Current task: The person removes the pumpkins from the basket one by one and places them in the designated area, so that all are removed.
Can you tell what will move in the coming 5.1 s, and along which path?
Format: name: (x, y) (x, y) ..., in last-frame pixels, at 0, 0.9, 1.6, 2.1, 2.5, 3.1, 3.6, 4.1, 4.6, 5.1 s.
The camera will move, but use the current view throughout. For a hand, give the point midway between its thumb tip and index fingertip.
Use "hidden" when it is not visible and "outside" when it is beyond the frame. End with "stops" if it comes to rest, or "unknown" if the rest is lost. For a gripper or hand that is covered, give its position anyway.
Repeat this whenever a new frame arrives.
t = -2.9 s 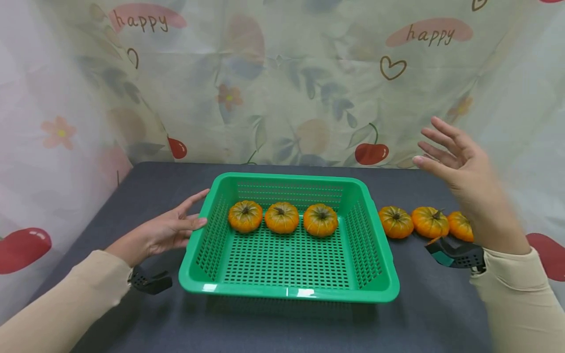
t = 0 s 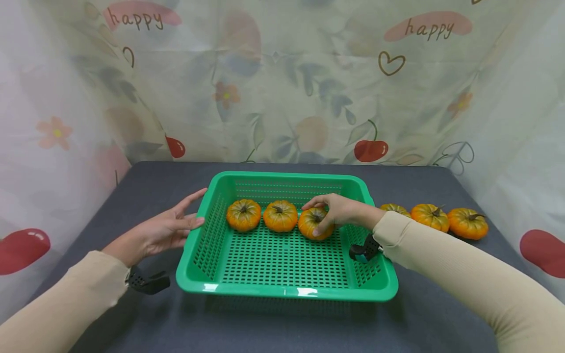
small orange pumpkin: (316, 224) (320, 211) (340, 178) (373, 168) (400, 174) (416, 202) (414, 236) (408, 257) stops
right hand: (308, 221) (311, 207) (333, 173) (366, 162) (393, 166) (409, 193) (405, 224) (395, 245) (391, 245) (389, 243)

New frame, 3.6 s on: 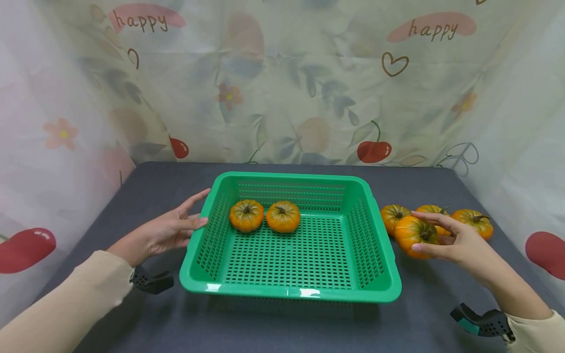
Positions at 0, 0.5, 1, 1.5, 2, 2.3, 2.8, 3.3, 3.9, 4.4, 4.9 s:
small orange pumpkin: (417, 237) (411, 258) stops
right hand: (408, 225) (398, 246) (394, 246) (392, 244) (392, 244) (393, 244) (393, 244) (394, 244) (410, 220) (395, 179) (342, 166)

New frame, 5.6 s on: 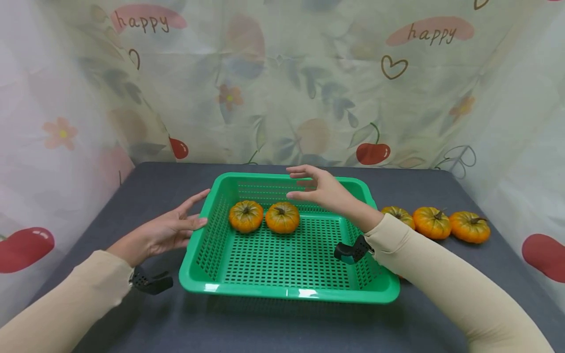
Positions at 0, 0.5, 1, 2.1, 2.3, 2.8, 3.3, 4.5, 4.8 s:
small orange pumpkin: (282, 218) (282, 218) (282, 219) (286, 200) (291, 186) (327, 149) (377, 149) (449, 221) (453, 240)
right hand: (286, 182) (276, 200) (275, 213) (280, 199) (285, 184) (321, 149) (368, 145) (436, 212) (437, 229)

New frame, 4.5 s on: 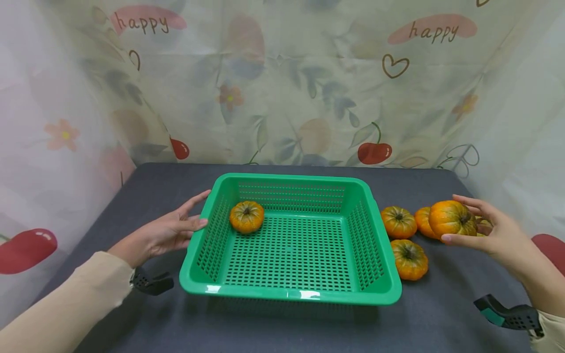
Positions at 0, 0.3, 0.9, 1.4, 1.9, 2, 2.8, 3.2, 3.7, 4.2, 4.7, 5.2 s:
small orange pumpkin: (452, 222) (456, 241) (449, 257) stops
right hand: (439, 212) (440, 229) (436, 247) (431, 247) (432, 247) (432, 247) (437, 244) (444, 223) (422, 187) (354, 165) (287, 176) (255, 198)

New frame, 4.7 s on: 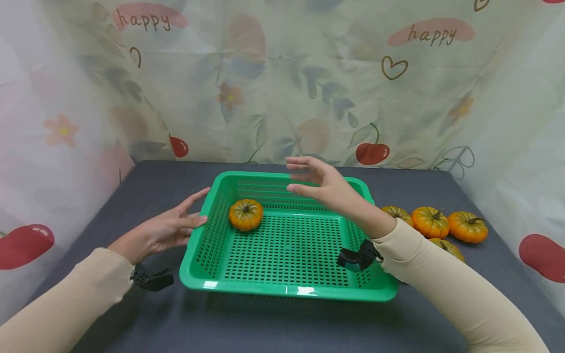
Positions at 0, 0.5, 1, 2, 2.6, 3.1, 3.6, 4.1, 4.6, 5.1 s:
small orange pumpkin: (246, 215) (246, 215) (246, 215) (246, 217) (253, 202) (278, 192) (330, 175) (394, 172) (444, 190) (476, 220)
right hand: (287, 175) (254, 196) (246, 210) (243, 216) (251, 202) (275, 191) (327, 174) (389, 170) (437, 186) (468, 212)

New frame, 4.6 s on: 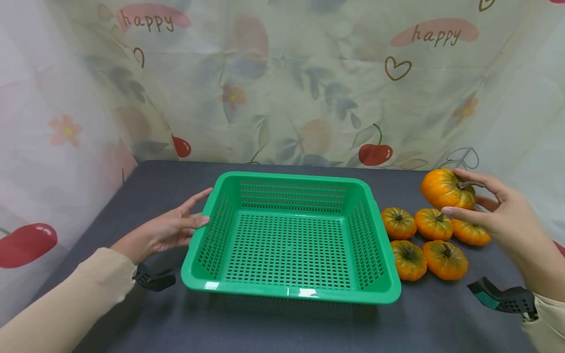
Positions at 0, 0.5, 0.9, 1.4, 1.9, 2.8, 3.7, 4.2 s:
small orange pumpkin: (448, 191) (481, 222) (491, 248) (490, 259) (487, 263) stops
right hand: (440, 188) (473, 214) (480, 234) (482, 246) (479, 251) (475, 250) unknown

